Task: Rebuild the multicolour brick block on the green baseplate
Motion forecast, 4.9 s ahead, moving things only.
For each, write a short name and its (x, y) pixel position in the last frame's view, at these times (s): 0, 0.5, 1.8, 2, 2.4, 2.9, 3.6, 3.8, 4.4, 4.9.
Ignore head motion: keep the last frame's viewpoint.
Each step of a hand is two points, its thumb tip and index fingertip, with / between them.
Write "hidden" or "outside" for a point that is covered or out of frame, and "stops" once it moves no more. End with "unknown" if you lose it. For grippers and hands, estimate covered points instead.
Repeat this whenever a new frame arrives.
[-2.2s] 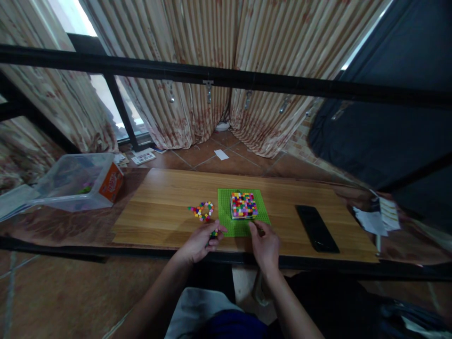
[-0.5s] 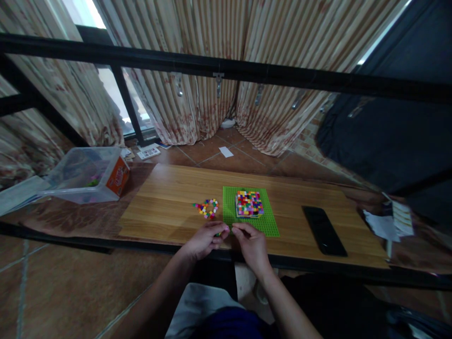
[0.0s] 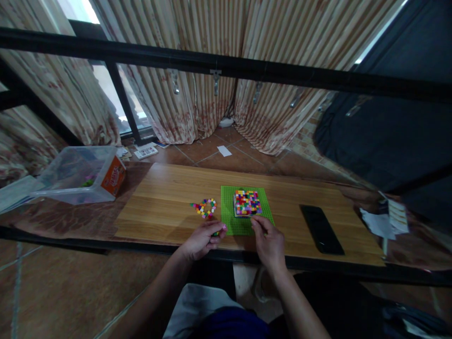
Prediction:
right hand: (254, 222)/(251, 218) (256, 212)/(255, 210) (232, 233)/(226, 227) (230, 232)/(225, 226) (231, 229)/(227, 229) (231, 230)/(228, 226) (230, 230)/(226, 228) (229, 230)/(227, 229) (234, 228)/(231, 229) (259, 216)/(256, 214)

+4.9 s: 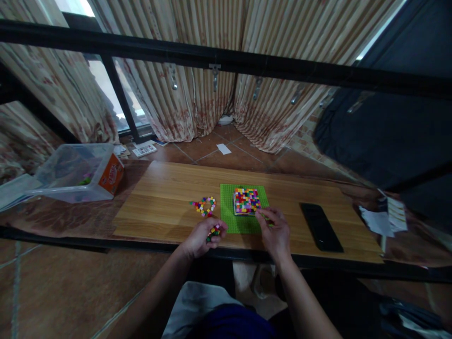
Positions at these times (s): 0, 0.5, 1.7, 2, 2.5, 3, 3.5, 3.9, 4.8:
left hand: (221, 222)/(225, 227) (225, 226)/(224, 226) (221, 216)/(224, 228) (223, 219)/(222, 229) (223, 220)/(228, 228) (224, 223)/(228, 228) (224, 222)/(228, 228) (223, 220)/(228, 228) (209, 213)/(222, 214)
right hand: (258, 214)/(256, 212) (253, 209)/(252, 208) (235, 225)/(232, 221) (223, 227)/(219, 223) (248, 216)/(245, 213) (253, 211)/(251, 208) (257, 210)/(255, 206) (253, 205)/(259, 203) (247, 224)/(244, 218)

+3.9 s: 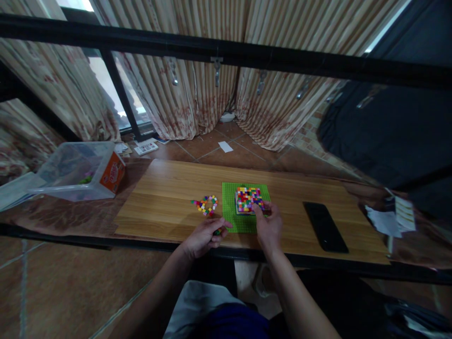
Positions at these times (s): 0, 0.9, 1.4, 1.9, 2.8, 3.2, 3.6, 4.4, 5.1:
left hand: (225, 220)/(230, 228) (211, 212)/(224, 214) (210, 211)/(226, 213) (224, 222)/(224, 225) (227, 222)/(228, 224) stops
right hand: (256, 205)/(261, 202) (249, 224)/(246, 218) (222, 228)/(216, 222) (226, 223)/(221, 218) (248, 224)/(249, 221) (254, 216)/(251, 209) (252, 213)/(245, 208) (253, 213)/(250, 204) (252, 206)/(256, 198)

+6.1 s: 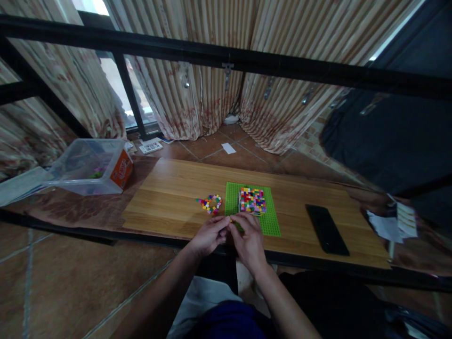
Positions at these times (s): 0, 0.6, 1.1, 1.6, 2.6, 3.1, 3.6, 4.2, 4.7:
small white brick: hidden hidden hidden hidden hidden hidden (221, 227) (221, 225) (245, 211)
left hand: (230, 219)/(230, 225) (230, 217)/(227, 228) (232, 221)/(230, 227) (232, 220)/(233, 227) (233, 220)/(232, 226) (232, 220)/(233, 226) (214, 209)/(228, 213) stops
right hand: (232, 225)/(228, 218) (233, 225)/(230, 223) (236, 224)/(232, 220) (250, 210)/(248, 206) (249, 208)/(250, 206) (252, 210)/(249, 209) (252, 215)/(249, 208) (224, 227)/(221, 224) (247, 212)/(245, 209)

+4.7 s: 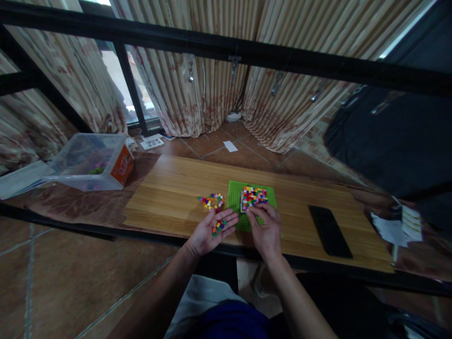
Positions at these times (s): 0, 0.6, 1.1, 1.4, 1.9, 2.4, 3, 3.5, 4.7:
right hand: (250, 212)/(248, 209) (253, 208)/(251, 206) (253, 211)/(248, 208) (251, 215)/(247, 208) (227, 225)/(222, 221) (226, 225)/(221, 221) (244, 217)/(241, 216) (250, 208)/(245, 210) (252, 213)/(246, 208)

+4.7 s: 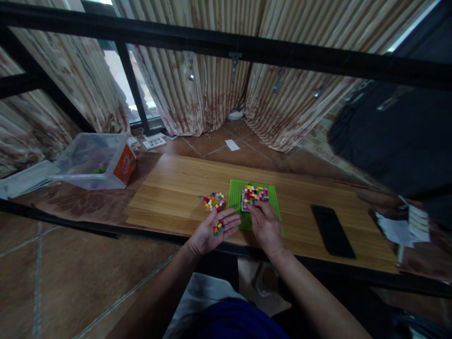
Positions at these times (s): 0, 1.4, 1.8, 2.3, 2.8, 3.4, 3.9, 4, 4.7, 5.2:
handful of small multicolour bricks: (218, 228) (218, 228) (218, 227) (219, 228) (219, 228) (186, 231) (175, 232) (176, 231) (183, 218) hidden
left hand: (217, 210)/(234, 211) (217, 208)/(234, 210) (217, 208)/(235, 211) (218, 208)/(235, 211) (217, 208)/(234, 211) (188, 212)/(198, 211) (179, 215)/(186, 212) (179, 213)/(186, 211) (185, 201)/(192, 202) (194, 202)/(193, 211)
right hand: (253, 212)/(247, 208) (226, 226)/(218, 223) (246, 210)/(240, 207) (248, 208)/(245, 206) (247, 208)/(245, 208) (216, 219)/(214, 203) (196, 203)/(198, 195) (197, 201)/(198, 199) (198, 196)/(198, 199) (197, 205)/(195, 211)

